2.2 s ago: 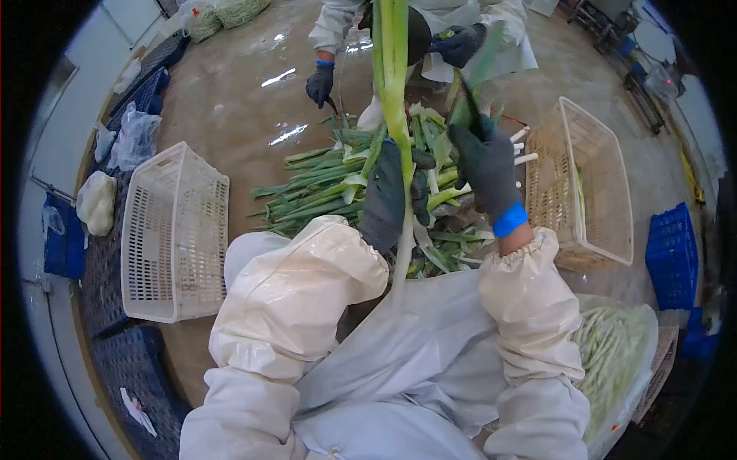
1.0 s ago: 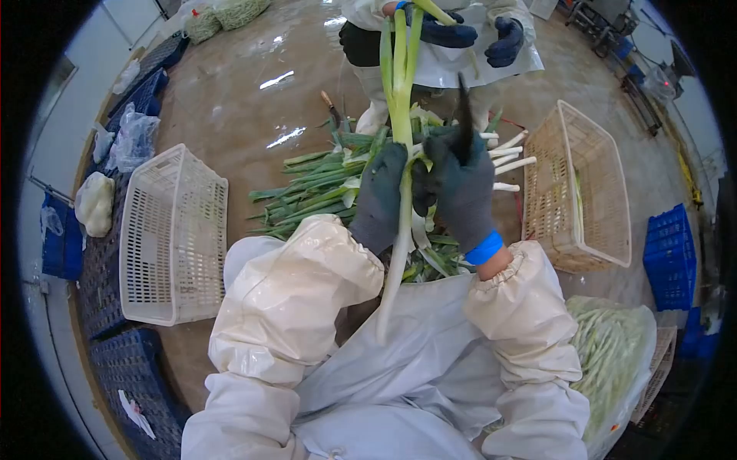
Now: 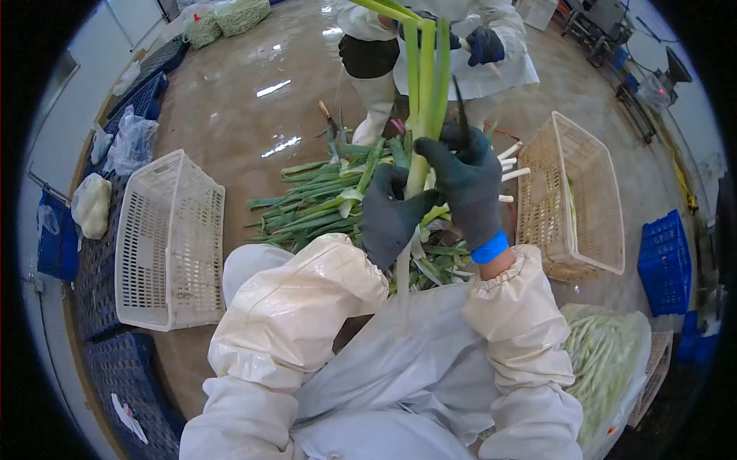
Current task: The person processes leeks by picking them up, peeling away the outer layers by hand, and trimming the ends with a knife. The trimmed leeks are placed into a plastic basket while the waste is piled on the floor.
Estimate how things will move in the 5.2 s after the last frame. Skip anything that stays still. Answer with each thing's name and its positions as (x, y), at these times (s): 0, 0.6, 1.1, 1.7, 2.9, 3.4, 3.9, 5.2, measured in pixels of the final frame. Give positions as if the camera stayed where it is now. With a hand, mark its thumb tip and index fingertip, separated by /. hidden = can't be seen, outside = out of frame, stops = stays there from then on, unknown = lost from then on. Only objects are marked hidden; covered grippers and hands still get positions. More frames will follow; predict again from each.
curved knife with wooden handle: (464, 129) (452, 147) (464, 134) (439, 137) (475, 132) (467, 136) (435, 146) (460, 148)
leek with slim forked top: (417, 178) (414, 179) (409, 180) (410, 189) (408, 183) (411, 193) (386, 167) (385, 184)
left hand: (427, 190)/(413, 183) (406, 167)/(422, 182) (394, 146)/(429, 175) (406, 158)/(424, 183) (411, 154)/(421, 159) (431, 173)/(425, 161) (411, 150)/(401, 140) (402, 132)/(417, 156)
right hand: (430, 142)/(440, 135) (434, 155)/(426, 163) (452, 143)/(450, 150) (420, 164)/(426, 157) (462, 137)/(456, 134) (442, 147)/(437, 144) (437, 166)/(434, 159) (432, 165)/(430, 150)

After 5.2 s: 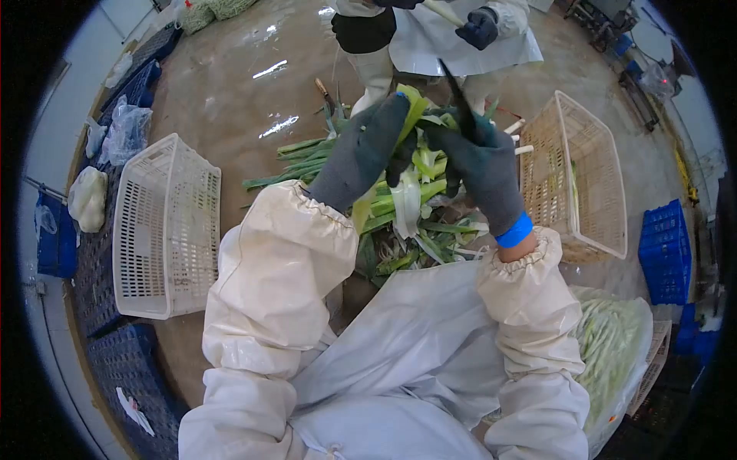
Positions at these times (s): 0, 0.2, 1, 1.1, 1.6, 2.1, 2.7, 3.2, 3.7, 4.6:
curved knife with wooden handle: (466, 118) (484, 117) hidden hidden hidden (647, 192) hidden hidden (477, 123) hidden
leek with slim forked top: (386, 155) (391, 136) (306, 139) (311, 128) (574, 170) (625, 167) hidden hidden hidden hidden
leek with broad green leaves: hidden hidden hidden hidden hidden hidden (429, 191) (440, 169) (436, 119) (455, 133)
pale strip of leek peel: (407, 202) (407, 202) (407, 202) (407, 202) (407, 202) (407, 202) (407, 202) (409, 172) (382, 94) (255, 62)
left hand: (404, 99)/(420, 126) (394, 86)/(407, 108) (160, 101)/(213, 61) (163, 107)/(211, 69) (228, 82)/(259, 63) (254, 80)/(288, 62) (215, 89)/(246, 63) (223, 86)/(247, 65) (313, 63)/(328, 65) (259, 86)/(258, 90)
right hand: (437, 135)/(434, 120) (448, 123)/(449, 110) (409, 194)/(410, 174) (421, 171)/(423, 146) (613, 253)/(618, 248) (637, 195)/(649, 193) (445, 181)/(445, 173) (463, 170)/(455, 158) (454, 147)/(459, 135) (460, 152)/(467, 142)

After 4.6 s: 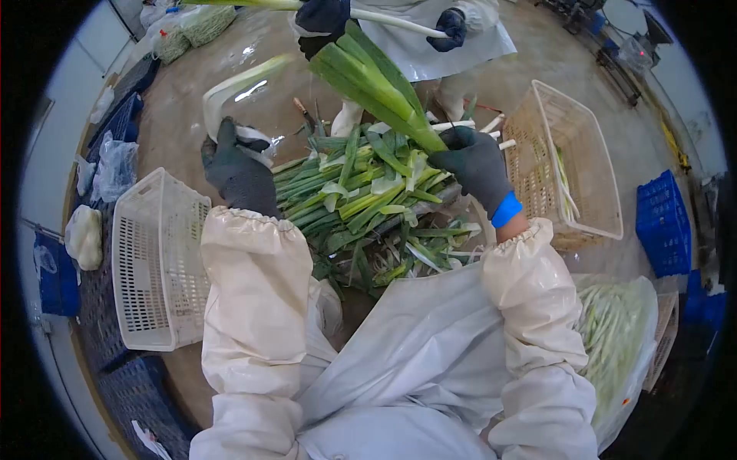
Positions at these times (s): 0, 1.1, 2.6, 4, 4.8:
curved knife with wooden handle: hidden (450, 132) (662, 196) (447, 107) (432, 118)
leek with broad green leaves: (428, 140) (415, 164) (691, 202) (406, 159) (368, 164)
green outer leaf with pale base: hidden (339, 125) (309, 186) (294, 193) (294, 193)
left hand: (229, 119)/(229, 123) (404, 174)/(408, 166) (338, 157)/(347, 163) (410, 164)/(420, 156) (334, 134)/(401, 177)
right hand: (435, 159)/(442, 147) (409, 148)/(410, 142) (707, 204)/(700, 168) (405, 132)/(405, 129) (395, 136)/(393, 147)

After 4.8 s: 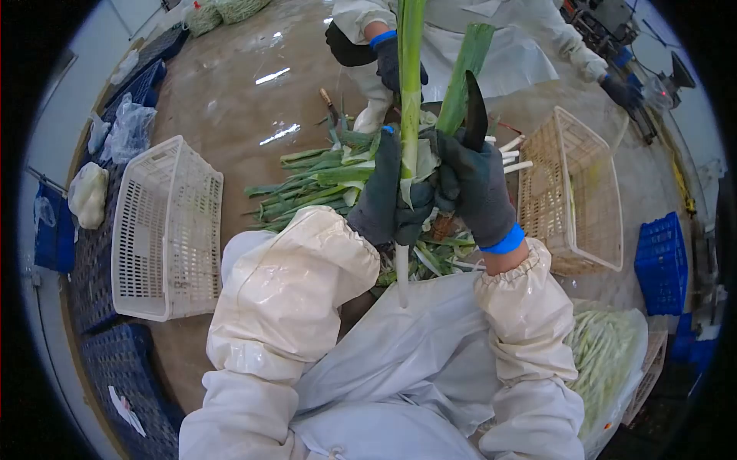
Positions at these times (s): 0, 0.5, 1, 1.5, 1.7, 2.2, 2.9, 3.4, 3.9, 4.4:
curved knife with wooden handle: (474, 129) (476, 127) (477, 126) (483, 126) (485, 127) (489, 127) hidden hidden hidden (490, 134)
leek with broad green leaves: (409, 161) (417, 158) (402, 152) (420, 169) (415, 176) (383, 148) (343, 116) (348, 111) (407, 139) (380, 136)
left hand: (382, 127)/(437, 179) (414, 148)/(446, 201) (399, 146)/(413, 139) (430, 179)/(434, 150) (426, 170)/(425, 145) (368, 111)/(393, 108) (317, 87)/(331, 87) (350, 101)/(358, 99) (416, 142)/(418, 134) (390, 124)/(401, 119)
right hand: (439, 140)/(434, 149) (456, 128)/(456, 124) (441, 141)/(443, 122) (422, 166)/(428, 152) (426, 158)/(431, 149) (460, 133)/(459, 127) (414, 184)/(421, 160) (416, 180)/(423, 160) (423, 161)/(427, 149) (464, 139)/(457, 160)

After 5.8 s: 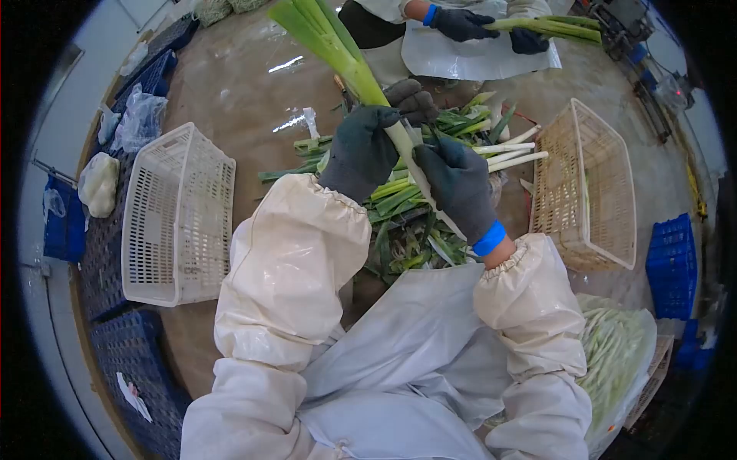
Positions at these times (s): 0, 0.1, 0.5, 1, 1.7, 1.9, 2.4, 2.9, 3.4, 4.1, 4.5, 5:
curved knife with wooden handle: (438, 143) (438, 139) (460, 133) (523, 136) (588, 145) (586, 158) (601, 176) (540, 108) (510, 110) (496, 129) (509, 118) (452, 140)
leek with broad green leaves: (394, 129) (396, 129) (426, 129) (407, 155) (366, 101) (368, 102) (334, 98) (360, 122) (442, 160) (446, 165) (457, 185) (408, 134)
translucent white leek skin: hidden hidden hidden hidden (531, 115) (543, 120) (565, 136) hidden hidden hidden hidden hidden
left hand: (390, 116)/(417, 88) (393, 111)/(418, 86) (425, 106)/(413, 94) (416, 117)/(408, 109) (310, 95)/(319, 97) (315, 93)/(328, 98) (267, 99)/(282, 99) (321, 84)/(358, 84) (455, 161)/(447, 159) (448, 148)/(459, 162) (459, 149)/(477, 191) (406, 107)/(410, 100)
right hand: (418, 153)/(421, 152) (424, 151)/(425, 155) (442, 135)/(440, 143) (423, 152)/(428, 149) (570, 119)/(568, 128) (587, 126)/(584, 132) (611, 149)/(606, 151) (525, 111)/(522, 107) (468, 128)/(477, 117) (463, 137)/(453, 143) (485, 120)/(476, 126) (437, 154)/(430, 153)

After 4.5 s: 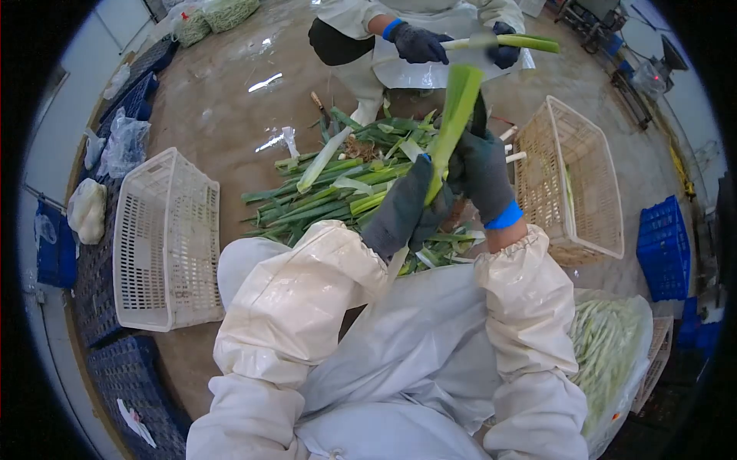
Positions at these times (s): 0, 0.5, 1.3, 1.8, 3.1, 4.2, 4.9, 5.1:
curved knife with wooden handle: (478, 124) (423, 151) (542, 162) (538, 171) hidden (439, 158) (475, 112) (458, 118)
leek with broad green leaves: (428, 195) (378, 150) (478, 145) (468, 136) (585, 185) hidden hidden hidden
leek with ragged sheath: hidden hidden hidden hidden (455, 178) (394, 168) (397, 104) (385, 100)
left hand: (427, 160)/(449, 200) (374, 123)/(379, 116) (410, 110)/(425, 141) (428, 123)/(438, 136) (347, 80)/(355, 82) (310, 95)/(320, 98) (383, 142)/(377, 133) (393, 132)/(371, 106)
right hand: (454, 129)/(445, 136) (408, 167)/(402, 166) (542, 175)/(544, 160) (538, 189)/(542, 173) (593, 177)/(596, 172) (449, 162)/(446, 157) (451, 134)/(455, 121) (430, 140)/(432, 132)

